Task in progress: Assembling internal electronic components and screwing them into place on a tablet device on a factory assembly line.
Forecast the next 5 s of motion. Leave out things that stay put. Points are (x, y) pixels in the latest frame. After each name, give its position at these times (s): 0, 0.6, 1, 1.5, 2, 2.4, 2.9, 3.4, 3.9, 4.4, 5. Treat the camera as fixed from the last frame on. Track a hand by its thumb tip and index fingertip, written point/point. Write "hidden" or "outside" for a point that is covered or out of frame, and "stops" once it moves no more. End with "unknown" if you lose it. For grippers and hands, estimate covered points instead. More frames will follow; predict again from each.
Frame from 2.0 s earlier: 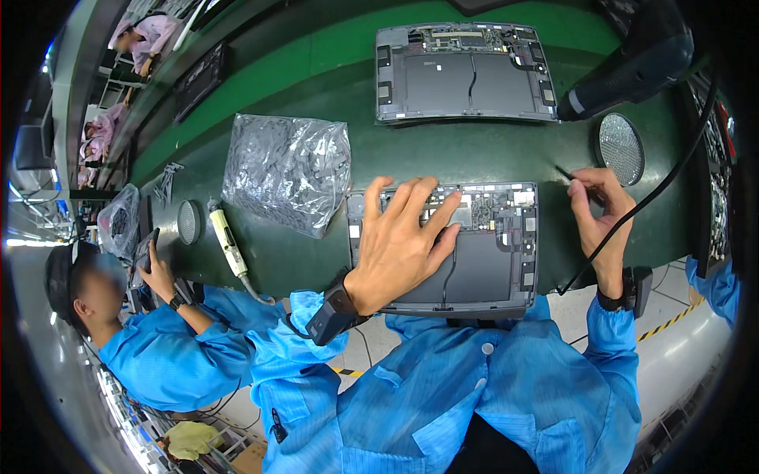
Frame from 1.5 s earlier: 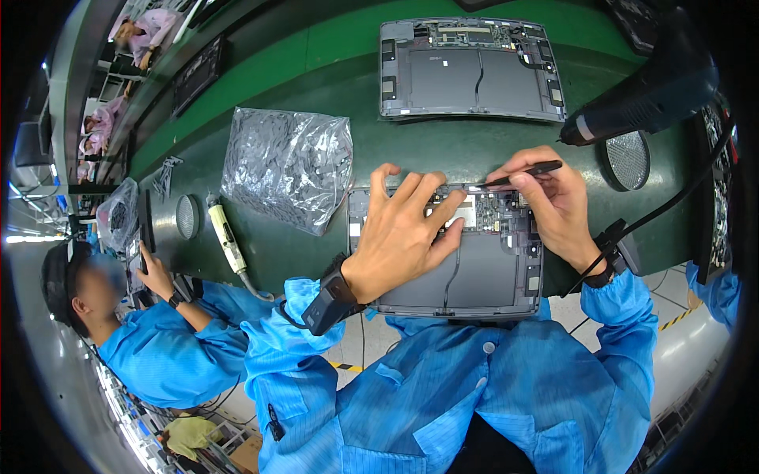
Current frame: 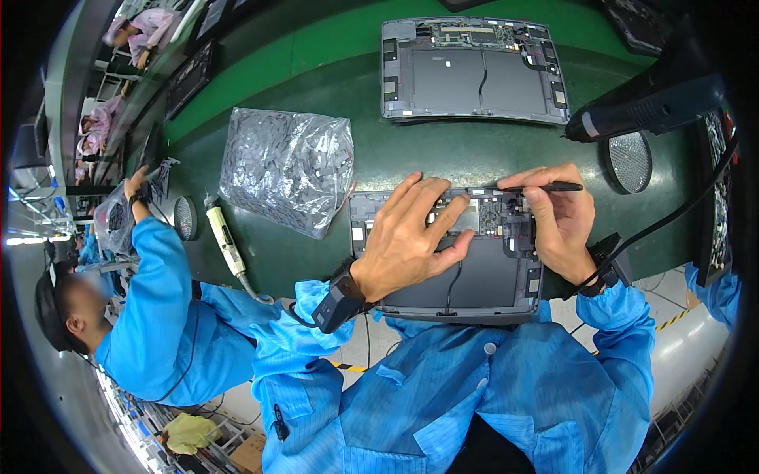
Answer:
open grey tablet chassis: (446, 256) (445, 251) (325, 76) (275, 40) stops
open grey tablet chassis: hidden outside outside outside outside outside (465, 23) (487, 59) stops
open grey tablet chassis: (632, 24) (632, 24) (632, 24) (632, 24) (632, 24) (632, 24) (632, 24) (632, 24) (593, 8) outside (445, 241)
black tweezers: (541, 187) (591, 204) stops
left hand: (460, 233)/(464, 200) (361, 248)/(341, 214) (238, 114)/(230, 98) (255, 43)/(253, 37) outside outside (376, 28)/(376, 7) (365, 22)/(362, 0) outside outside (359, 219)/(352, 191)
right hand: (524, 188)/(526, 186) (531, 252)/(540, 212) (567, 161)/(560, 125) outside outside outside (560, 51)/(561, 43) (574, 55)/(573, 52) (621, 18)/(629, 26) (625, 12)/(623, 6) (527, 299)/(563, 216)

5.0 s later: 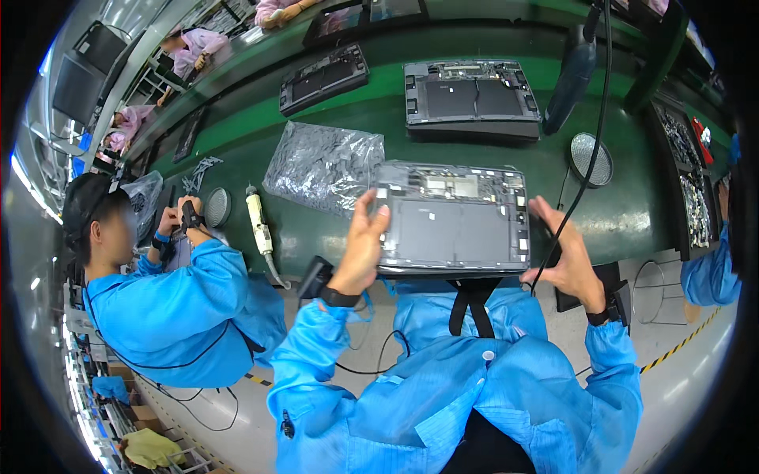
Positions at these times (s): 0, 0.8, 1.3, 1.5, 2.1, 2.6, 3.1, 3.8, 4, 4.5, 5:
open grey tablet chassis: (452, 219) (470, 219) stops
tiny dark bracket: hidden hidden hidden hidden hidden hidden (470, 159) (493, 165) (494, 165) (514, 190) (518, 192)
left hand: (386, 206)/(379, 192) (435, 149)/(410, 126) (438, 145)/(416, 124) (433, 144)/(408, 132) (368, 149)/(367, 139) (372, 160)/(369, 155) (460, 158)/(460, 151) (489, 173)/(487, 159) (491, 170)/(491, 161) (511, 187)/(511, 189) (496, 226)/(512, 194)
right hand: (521, 277)/(540, 198) (523, 145)/(529, 103) (527, 143)/(532, 106) (540, 144)/(540, 131) (583, 141)/(584, 130) (543, 163)/(537, 159) (481, 168)/(475, 148) (496, 169)/(492, 154) (497, 175)/(494, 157) (521, 201)/(522, 191) (531, 205)/(528, 190)

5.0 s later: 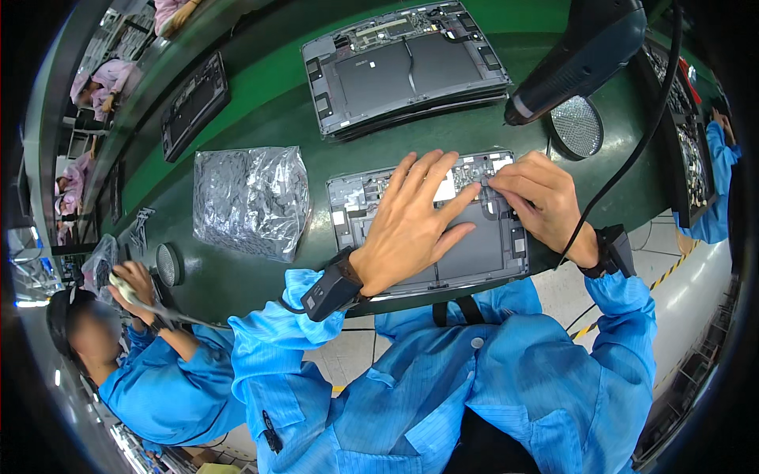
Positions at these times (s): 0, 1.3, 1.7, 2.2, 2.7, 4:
black corded electric screwdriver: (579, 59) (593, 59) (657, 108) (654, 99) (662, 117) (573, 98)
right hand: (504, 195)/(498, 181) (560, 48)/(554, 20) (646, 79)/(635, 77) (640, 74)/(629, 75) (651, 89)/(640, 91) (521, 100)/(503, 95)

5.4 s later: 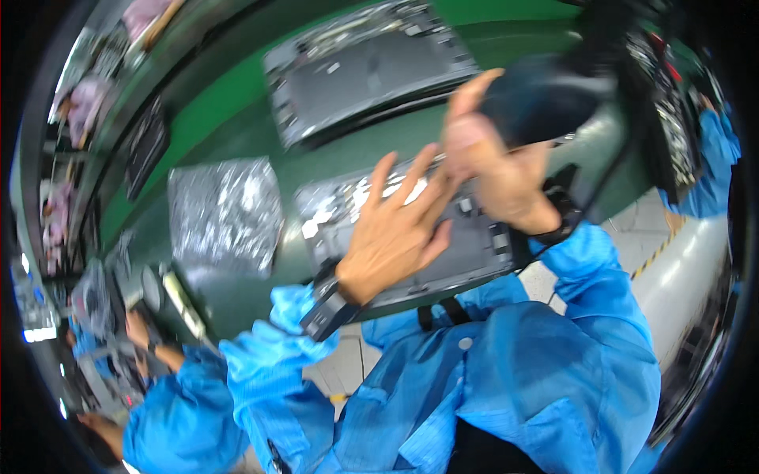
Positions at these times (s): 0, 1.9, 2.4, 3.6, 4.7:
black corded electric screwdriver: (534, 104) (574, 105) (569, 106) (551, 49) (552, 21)
left hand: (442, 227)/(452, 192) (460, 187)/(448, 182) (461, 186)/(445, 188) (450, 178)/(434, 155) (435, 164)/(430, 152)
right hand: (443, 124)/(449, 110) (537, 103)/(509, 101) (515, 106)/(498, 105) (518, 45)/(509, 26) (456, 163)/(458, 157)

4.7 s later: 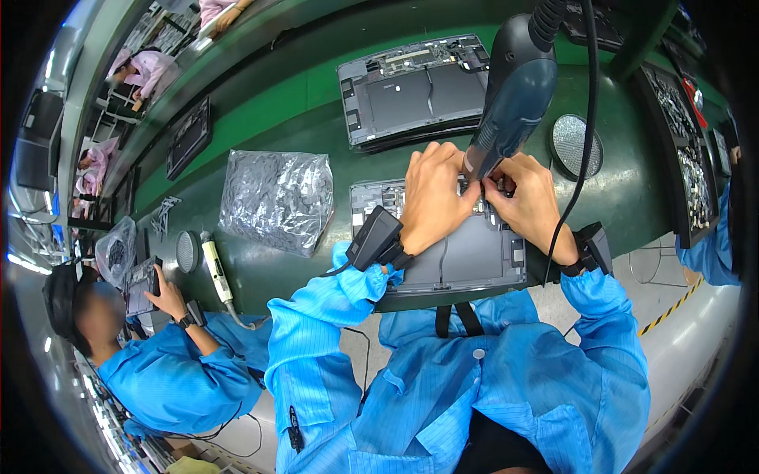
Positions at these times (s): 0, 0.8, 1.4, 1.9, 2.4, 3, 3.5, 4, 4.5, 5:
left hand: (471, 181)/(468, 171) (464, 177)/(455, 177) (468, 175)/(463, 172) (464, 176)/(459, 174) (465, 182)/(460, 178) (449, 204)/(446, 181) (451, 206)/(452, 183) (453, 205)/(455, 182) (452, 207)/(451, 180) (444, 207)/(448, 181)
right hand: (489, 183)/(492, 177) (475, 175)/(476, 163) (478, 168)/(478, 157) (478, 173)/(479, 163) (476, 171)/(476, 164) (465, 172)/(464, 168) (463, 171)/(462, 169) (467, 167)/(463, 163) (460, 168)/(462, 164) (489, 179)/(505, 177)

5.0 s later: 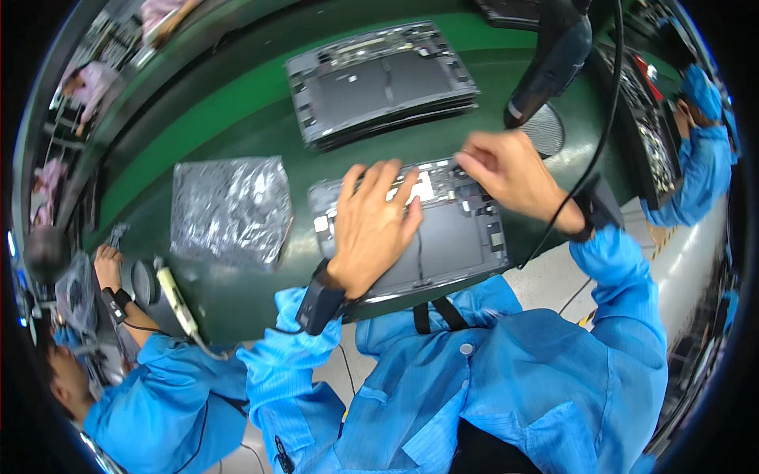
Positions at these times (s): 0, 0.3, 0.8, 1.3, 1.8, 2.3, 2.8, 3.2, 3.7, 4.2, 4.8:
black tweezers: (506, 177) (514, 174) (435, 136) (439, 145) (472, 151) (528, 174) (528, 174) (528, 174) (528, 174) (528, 174) hidden
right hand: (460, 165)/(476, 162) (531, 195)/(541, 189) (429, 152)/(430, 142) (432, 158)/(431, 153) (466, 162)/(466, 151) (437, 177)/(433, 166) (438, 172)/(439, 166) (440, 173)/(438, 166) (450, 180)/(439, 168) (453, 180)/(440, 170) (472, 180)/(454, 159)

